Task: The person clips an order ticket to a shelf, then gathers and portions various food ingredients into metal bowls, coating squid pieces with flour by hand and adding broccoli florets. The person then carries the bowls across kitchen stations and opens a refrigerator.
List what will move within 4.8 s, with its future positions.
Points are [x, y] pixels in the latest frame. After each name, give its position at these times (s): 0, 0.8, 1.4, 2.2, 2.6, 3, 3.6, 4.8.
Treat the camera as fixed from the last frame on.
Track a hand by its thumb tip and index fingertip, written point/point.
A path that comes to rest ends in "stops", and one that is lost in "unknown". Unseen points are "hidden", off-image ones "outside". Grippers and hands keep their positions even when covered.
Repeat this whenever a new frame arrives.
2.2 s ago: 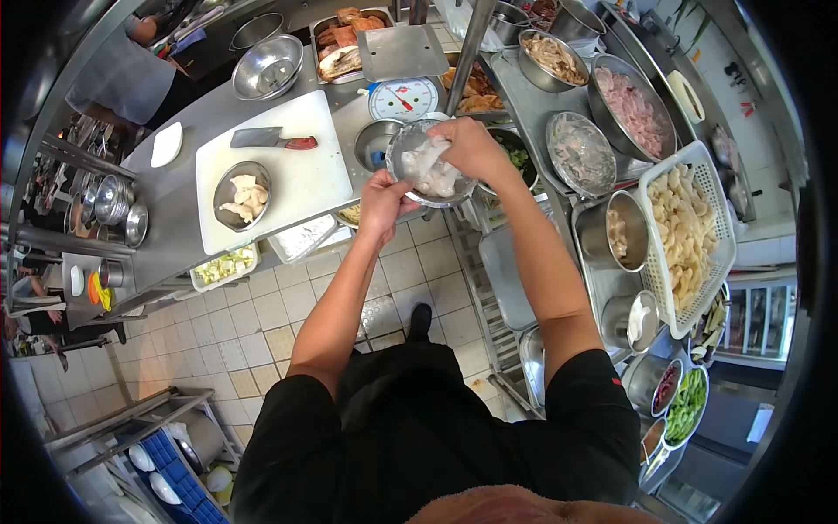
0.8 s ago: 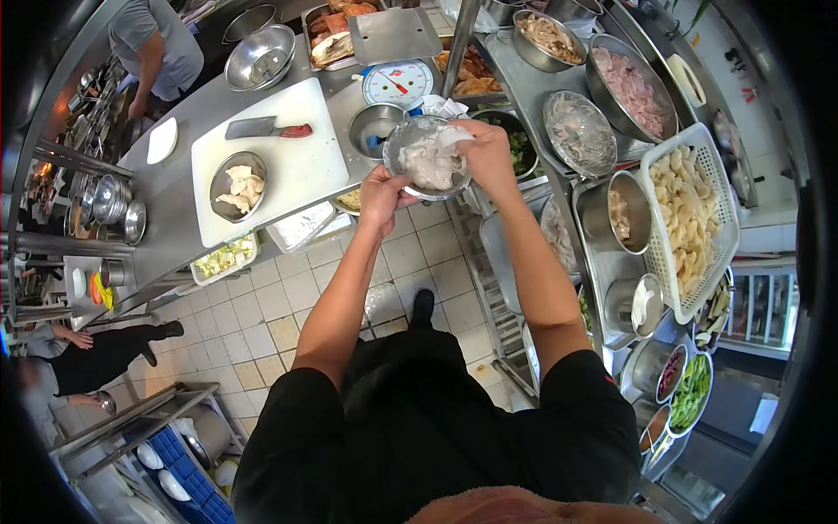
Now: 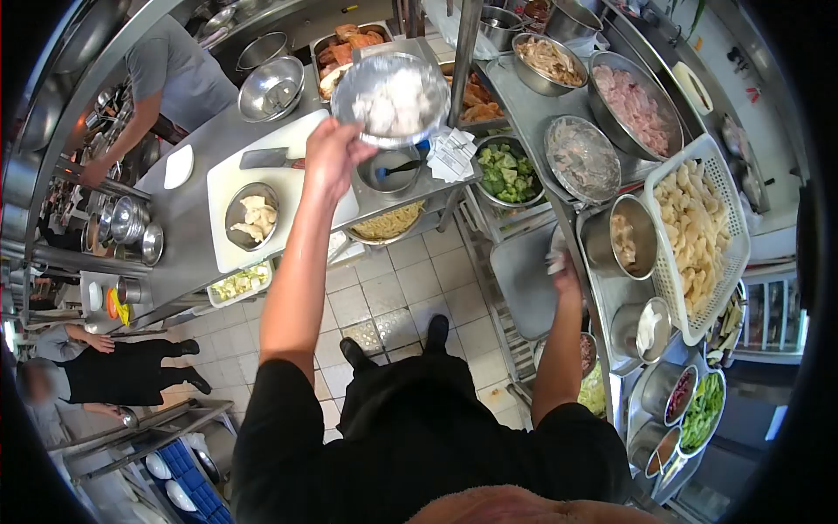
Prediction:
plastic-lined metal bowl of raw squid pieces: [390, 100] [385, 73] [393, 74] [169, 371] [147, 366] [142, 318] [128, 298] [128, 298]
metal bowl of pale yellow chunks: [251, 216] [251, 216] [251, 216] [253, 216] [187, 273] [160, 274] stops
left hand: [360, 125]/[353, 128] [360, 89]/[365, 97] [364, 97]/[367, 100] [169, 393]/[169, 394] [148, 384]/[148, 385] [138, 337]/[138, 338] [110, 315]/[111, 316] [127, 263]/[126, 262]
right hand: [575, 253]/[568, 240] [559, 288]/[563, 283] [459, 247]/[463, 236] [272, 229]/[275, 227] [199, 276]/[201, 274] [168, 280]/[171, 278] [156, 299]/[159, 297] [148, 315]/[149, 312]

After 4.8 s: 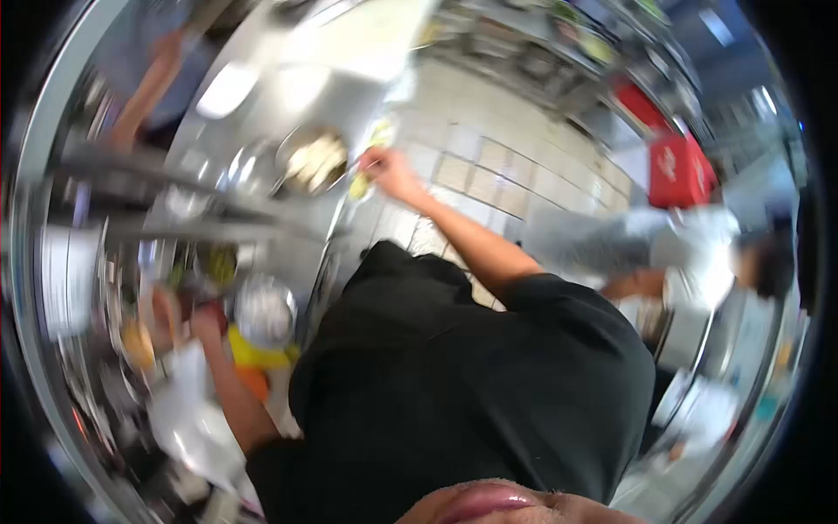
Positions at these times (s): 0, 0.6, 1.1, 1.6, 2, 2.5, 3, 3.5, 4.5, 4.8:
plastic-lined metal bowl of raw squid pieces: [264, 312] [264, 312] [266, 316] [266, 309] [268, 303] [264, 299] [266, 301] [261, 304] [257, 309] [250, 323]
left hand: [214, 307]/[210, 312] [236, 325]/[235, 320] [266, 344]/[269, 348] [267, 337]/[270, 340] [266, 329]/[268, 331] [266, 326]/[269, 329] [266, 330]/[271, 329] [263, 330]/[268, 329] [255, 338]/[263, 344] [210, 314]/[212, 313]
right hand: [366, 169]/[363, 167] [298, 228]/[297, 227] [258, 317]/[251, 312] [266, 311]/[253, 309] [267, 314]/[263, 309] [271, 300]/[264, 297] [271, 304]/[265, 301] [269, 308]/[254, 301] [261, 317]/[251, 312] [245, 310]/[236, 309]

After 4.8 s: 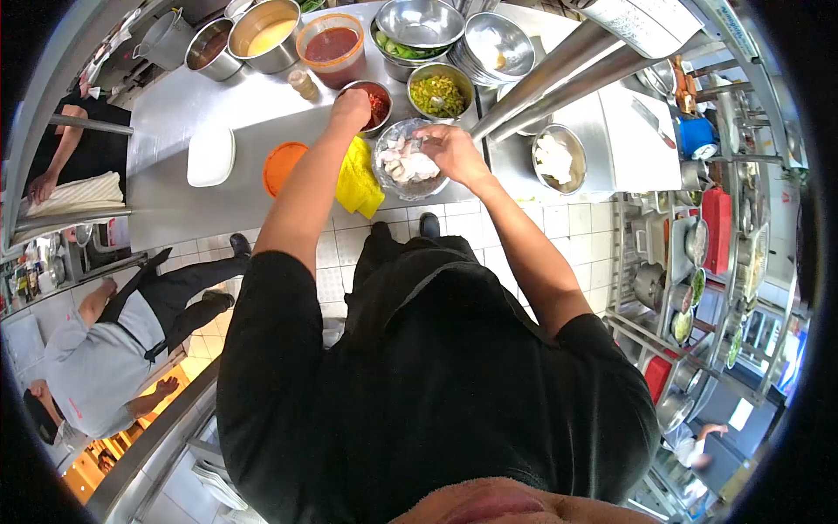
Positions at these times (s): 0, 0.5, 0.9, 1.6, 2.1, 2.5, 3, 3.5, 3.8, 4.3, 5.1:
plastic-lined metal bowl of raw squid pieces: [410, 160] [414, 159] [416, 158] [421, 166] [468, 182] [564, 212] [586, 234] [610, 213] [607, 205] [497, 190] [148, 254]
metal bowl of pale yellow chunks: [558, 159] [558, 159] [558, 159] [558, 159] [558, 159] [558, 159] [558, 159] [550, 156] [544, 175] [424, 178] [158, 288]
left hand: [361, 102]/[360, 104] [366, 106]/[365, 108] [385, 164]/[379, 157] [391, 181]/[390, 184] [424, 178]/[418, 176] [533, 195]/[530, 190] [527, 171]/[513, 176] [532, 157]/[525, 155] [520, 174]/[516, 171] [375, 202]/[369, 200] [149, 320]/[149, 315]
right hand: [426, 151]/[418, 139] [444, 158]/[441, 149] [416, 165]/[414, 144] [411, 182]/[412, 172] [482, 178]/[484, 172] [586, 242]/[588, 244] [589, 270]/[587, 271] [616, 246]/[615, 238] [620, 233]/[617, 220] [526, 216]/[515, 198] [138, 255]/[140, 251]

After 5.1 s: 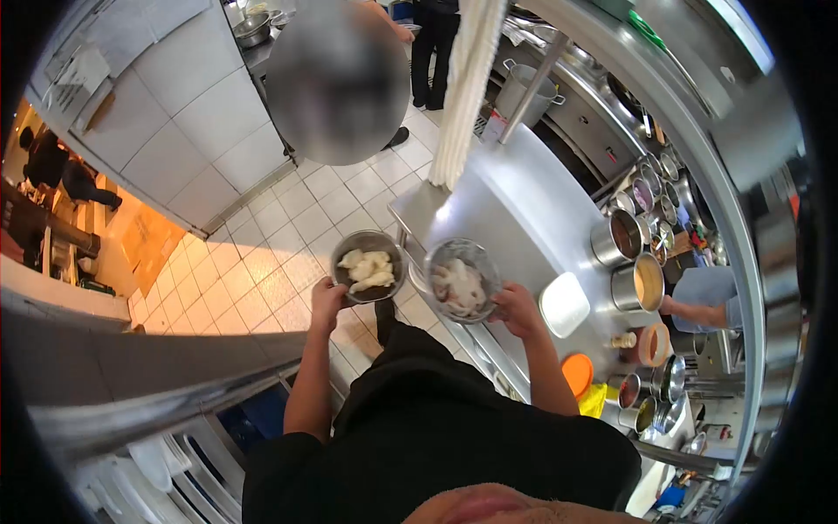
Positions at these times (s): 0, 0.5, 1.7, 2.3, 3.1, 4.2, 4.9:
plastic-lined metal bowl of raw squid pieces: [462, 280] [321, 151] [311, 47] [281, 42] [270, 41] stops
metal bowl of pale yellow chunks: [368, 266] [258, 183] [279, 43] [291, 24] stops
small metal dish with meat scraps: hidden hidden [269, 13] [269, 13] [270, 15] [368, 97] [446, 220]
left hand: [345, 288]/[346, 282] [244, 201]/[244, 201] [270, 46]/[269, 47] [278, 11]/[276, 17] [273, 23]/[275, 19] [352, 95]/[354, 95] [435, 205]/[437, 207]
right hand: [494, 295]/[493, 290] [347, 155]/[354, 156] [322, 50]/[324, 51] [291, 42]/[292, 44] [332, 62]/[332, 66] [351, 230]/[356, 235] [345, 339]/[347, 334]

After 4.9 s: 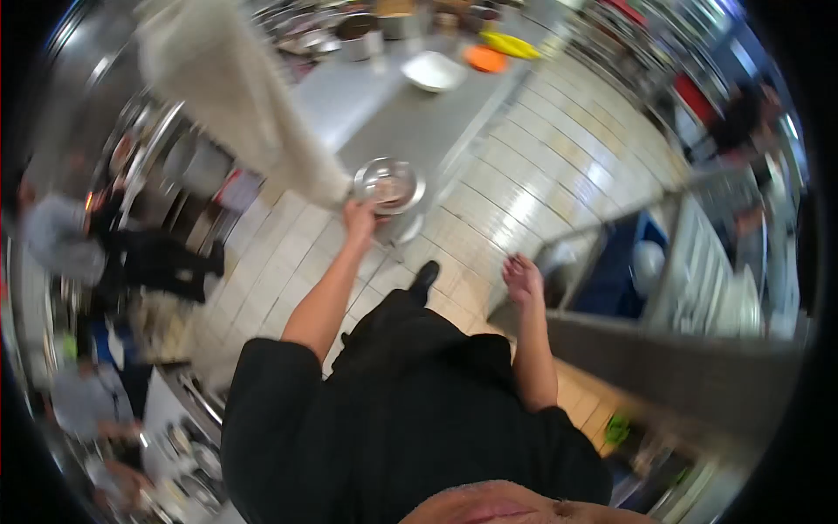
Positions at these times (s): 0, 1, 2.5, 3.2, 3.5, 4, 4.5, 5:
small metal dish with meat scraps: [388, 186] [380, 151] stops
steel mixing bowl: hidden hidden outside [420, 167] [328, 326] [245, 453] [239, 480] [207, 482]
left hand: [374, 202]/[373, 201] [372, 172]/[370, 183] outside [454, 192]/[440, 194] [369, 340]/[356, 346] [266, 463]/[270, 466] [253, 489]/[254, 491] [216, 484]/[218, 483]
right hand: [521, 255]/[515, 256] [543, 127]/[537, 130] [577, 104]/[576, 106] [456, 123]/[455, 138] [334, 280]/[338, 276] [236, 426]/[236, 421] [182, 478]/[182, 471] [181, 482]/[182, 478]

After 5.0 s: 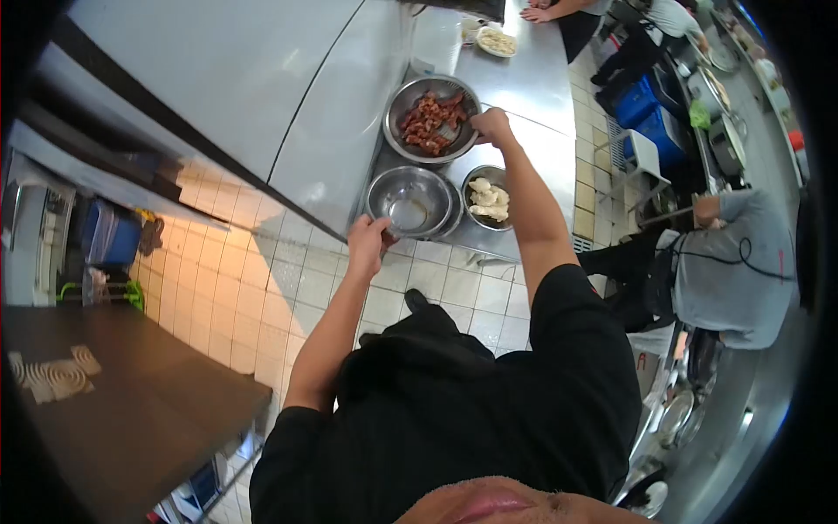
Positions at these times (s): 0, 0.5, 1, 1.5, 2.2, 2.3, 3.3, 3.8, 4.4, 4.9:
steel mixing bowl: [407, 202] [435, 148] [430, 140] [398, 231] [242, 423] [228, 450] outside outside outside outside
perforated steel colander: [432, 118] [434, 95] [459, 75] [453, 98] [407, 159] [407, 159] hidden hidden hidden hidden
pile of fried red meat pieces: [432, 122] [440, 119] [431, 137] [404, 221] [248, 408] [231, 436] outside outside outside outside
left hand: [387, 218]/[386, 219] [415, 162]/[413, 163] [412, 163]/[409, 162] [379, 248]/[373, 249] [260, 424]/[256, 421] [250, 449]/[246, 447] outside outside outside outside
right hand: [474, 121]/[476, 126] [491, 109]/[497, 105] [511, 104]/[515, 104] [486, 124]/[491, 123] [431, 203]/[424, 197] [359, 279]/[355, 280] outside outside outside outside

